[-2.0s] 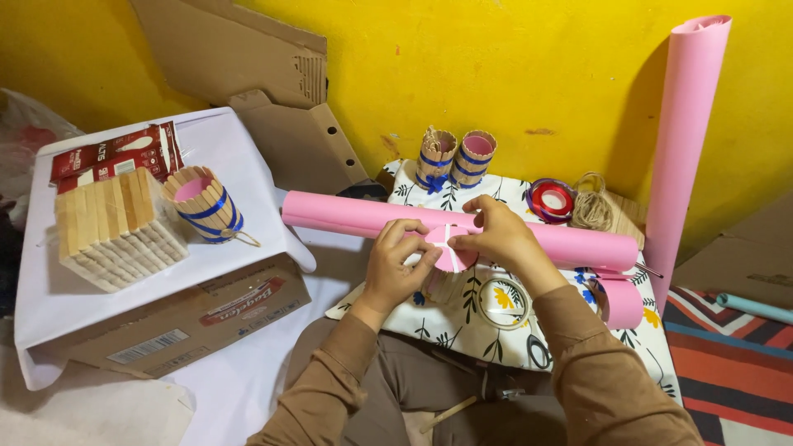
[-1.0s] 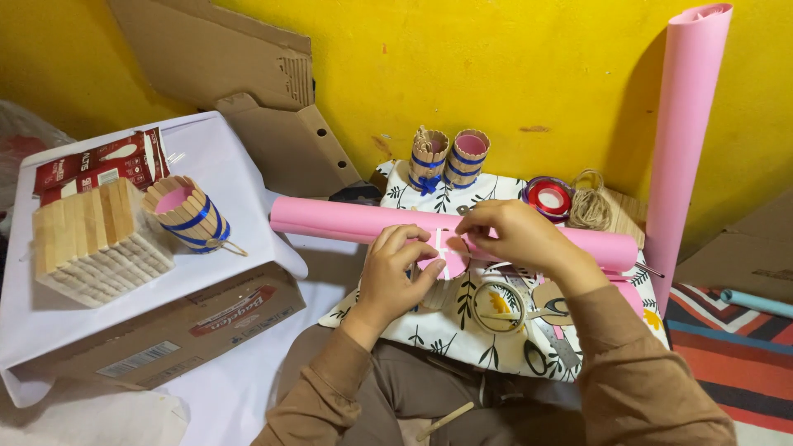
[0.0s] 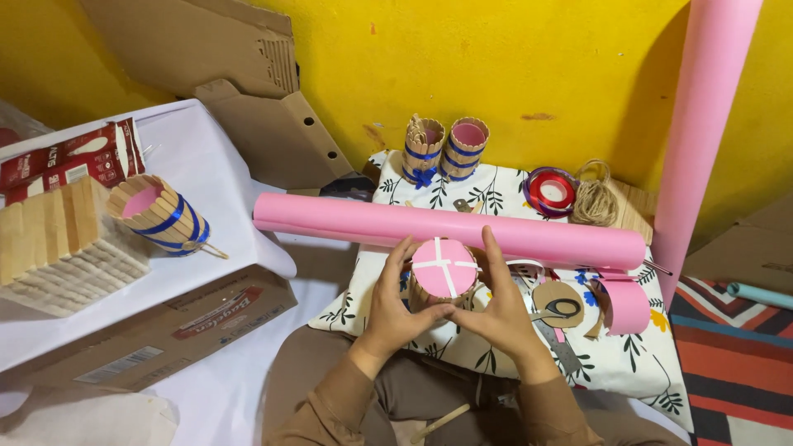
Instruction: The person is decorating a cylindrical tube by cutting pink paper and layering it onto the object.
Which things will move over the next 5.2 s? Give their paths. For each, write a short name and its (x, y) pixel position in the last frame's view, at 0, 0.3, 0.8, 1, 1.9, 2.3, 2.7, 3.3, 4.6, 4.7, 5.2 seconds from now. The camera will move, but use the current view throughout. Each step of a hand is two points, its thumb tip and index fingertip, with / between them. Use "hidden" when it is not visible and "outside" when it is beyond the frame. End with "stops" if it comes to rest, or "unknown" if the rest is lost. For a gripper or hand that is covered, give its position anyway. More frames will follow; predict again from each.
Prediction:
wooden stick cylinder with taped pink paper base: (442, 275) (449, 284) (453, 281) stops
left hand: (455, 310)/(408, 237) (463, 315)/(426, 244) (460, 314)/(444, 255) (460, 313)/(442, 255) (464, 312)/(447, 265) (466, 309)/(449, 265) stops
right hand: (441, 311)/(489, 228) (453, 320)/(484, 242) (472, 326)/(458, 253) (476, 311)/(452, 256) (469, 284)/(481, 276) (472, 284)/(477, 274) (471, 286)/(475, 277) (475, 268)/(487, 263) (484, 270)/(489, 263) (482, 276)/(486, 270) (475, 270)/(480, 265)

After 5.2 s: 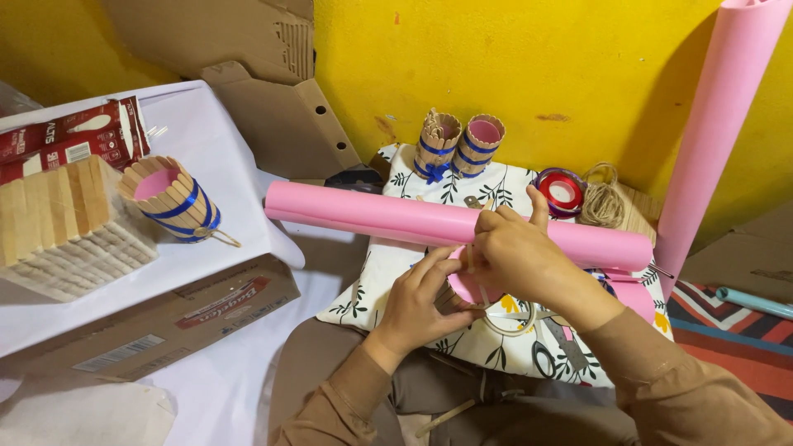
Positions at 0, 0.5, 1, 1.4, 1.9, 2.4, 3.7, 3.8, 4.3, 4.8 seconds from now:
left hand: (481, 309)/(464, 265) (482, 313)/(467, 265) (480, 310)/(465, 266) (483, 312)/(464, 267) (483, 309)/(466, 265) (484, 309)/(462, 267) (484, 310)/(465, 267) (483, 310)/(466, 266) (482, 314)/(467, 265) (468, 269)/(471, 252)

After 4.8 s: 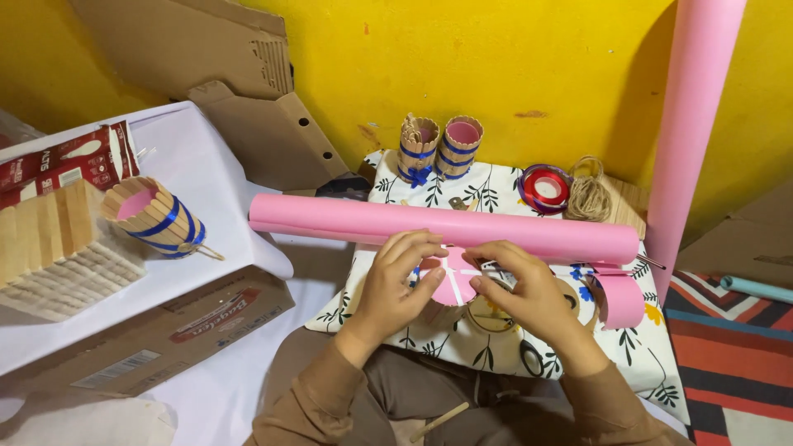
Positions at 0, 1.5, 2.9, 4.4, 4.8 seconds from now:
left hand: (446, 273)/(449, 256) (443, 273)/(451, 241) (449, 277)/(450, 237) (453, 314)/(452, 248) (456, 315)/(456, 248)
right hand: (469, 283)/(464, 254) (471, 282)/(469, 273) (464, 288)/(462, 274) (468, 291)/(463, 272) (474, 277)/(473, 268)

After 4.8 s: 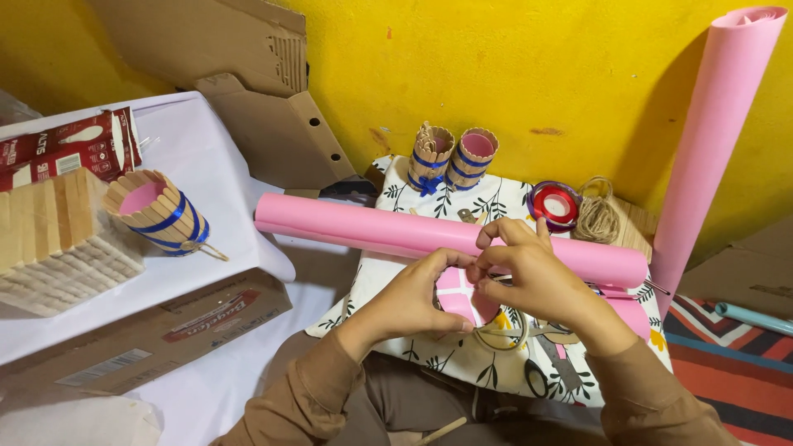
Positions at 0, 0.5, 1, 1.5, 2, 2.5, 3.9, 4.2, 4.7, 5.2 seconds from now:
small white tape backing strip: hidden hidden hidden hidden hidden (454, 278) (389, 272) (411, 278) (397, 292) (395, 331)
left hand: (466, 334)/(467, 263) (465, 331)/(467, 261) (463, 328)/(462, 261) (467, 332)/(462, 256) (464, 335)/(462, 268) (461, 286)/(464, 283) (379, 267)/(383, 270) (437, 288)/(417, 269) (412, 295)/(406, 288) (413, 332)/(405, 326)
right hand: (484, 294)/(483, 284) (482, 286)/(480, 281) (467, 295)/(478, 288) (474, 283)/(478, 281) (483, 286)/(488, 282) (488, 303)/(489, 292) (485, 304)/(489, 296) (460, 331)/(483, 292) (465, 327)/(484, 292) (463, 333)/(482, 264)

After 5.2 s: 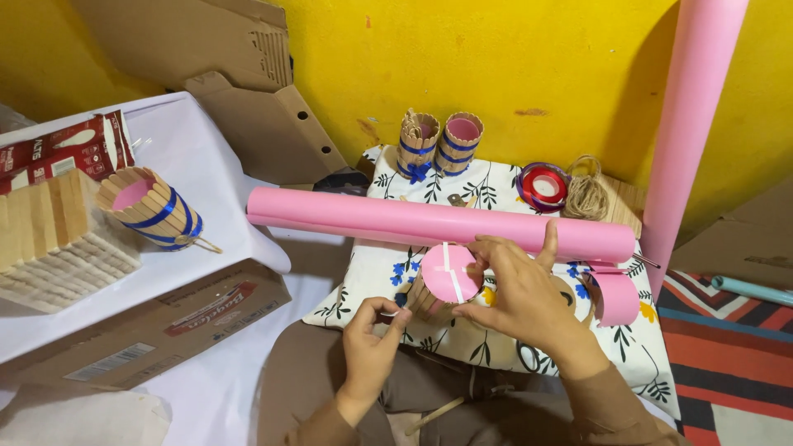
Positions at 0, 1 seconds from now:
left hand: (407, 317)/(400, 311) (446, 378)/(440, 369)
right hand: (455, 315)/(471, 246) (536, 334)/(529, 307)

